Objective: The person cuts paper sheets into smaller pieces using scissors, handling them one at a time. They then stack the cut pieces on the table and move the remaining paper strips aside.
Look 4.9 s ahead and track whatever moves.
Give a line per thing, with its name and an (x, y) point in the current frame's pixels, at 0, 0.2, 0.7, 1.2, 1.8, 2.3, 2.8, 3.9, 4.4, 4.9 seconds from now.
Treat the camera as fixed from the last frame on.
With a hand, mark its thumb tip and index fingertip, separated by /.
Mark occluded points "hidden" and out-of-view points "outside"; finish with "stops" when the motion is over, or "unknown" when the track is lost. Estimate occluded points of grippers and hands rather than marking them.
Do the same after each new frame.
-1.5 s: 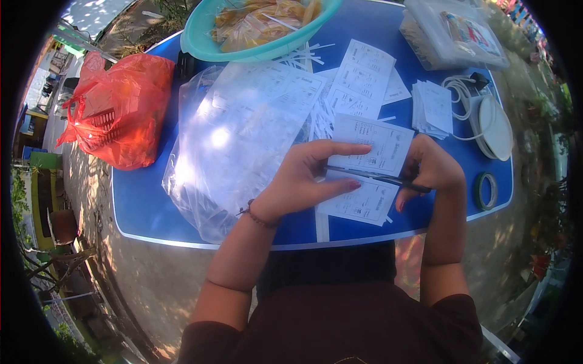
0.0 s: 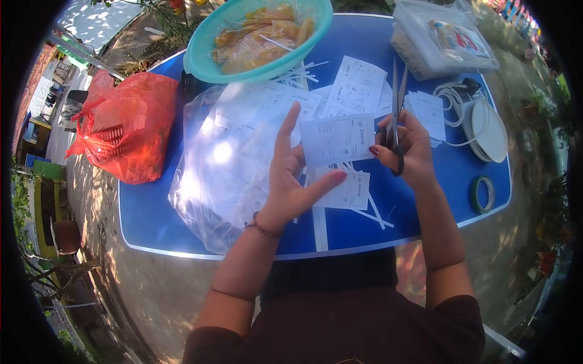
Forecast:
black-handled scissors: (395, 123) (388, 130) (367, 152) (367, 157) (367, 157) (365, 154) (367, 153) (371, 145) (386, 130) (388, 126)
white printed paper slip: (338, 140) (334, 150) (301, 133) (302, 134) (301, 134) (300, 133) (311, 137) (318, 143) (341, 160) (341, 147)
left hand: (341, 171)/(329, 125) (339, 171)/(330, 139) (310, 149)/(301, 130) (315, 151)/(305, 134) (313, 151)/(303, 132) (312, 149)/(301, 131) (321, 156)/(312, 136) (327, 157)/(322, 143) (334, 164)/(330, 150) (331, 153)/(326, 143)
right hand: (373, 152)/(381, 126) (371, 158)/(377, 131) (357, 187)/(365, 153) (358, 194)/(367, 158) (358, 190)/(372, 159) (355, 186)/(372, 161) (355, 185)/(373, 159) (358, 179)/(373, 151) (367, 160)/(376, 133) (369, 152)/(377, 125)

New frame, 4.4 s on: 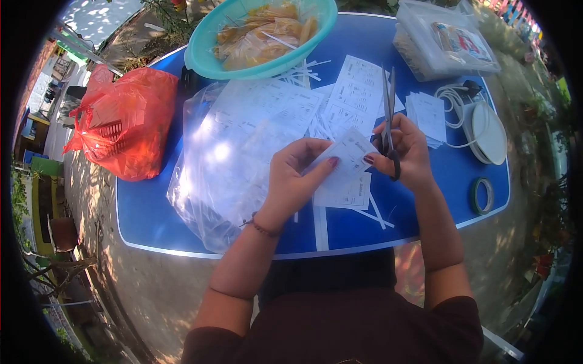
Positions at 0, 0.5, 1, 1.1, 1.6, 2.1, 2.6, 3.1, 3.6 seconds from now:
black-handled scissors: (389, 130) (392, 126) (399, 121) (408, 117) (461, 102) (446, 100) (356, 154) (384, 130) (395, 122)
white printed paper slip: (343, 159) (343, 146) (351, 139) (357, 134) (433, 110) (424, 116) (429, 117) stops
white printed paper slip: (343, 193) (343, 193) (343, 193) (343, 193) (343, 193) (343, 193) (340, 187) (331, 150) (342, 156)
left hand: (337, 164)/(333, 149) (334, 152)/(329, 142) (341, 154)/(332, 135) (357, 156)/(338, 122) (437, 153)/(429, 114) (405, 156)/(406, 133) (345, 190)/(342, 168) (328, 140)/(313, 138) (342, 160)/(333, 141)
right hand: (370, 160)/(379, 133) (372, 152)/(380, 125) (379, 144)/(390, 120) (388, 138)/(400, 116) (448, 117)/(463, 109) (434, 115)/(449, 105) (361, 175)/(366, 149) (363, 157)/(375, 128) (368, 149)/(379, 125)

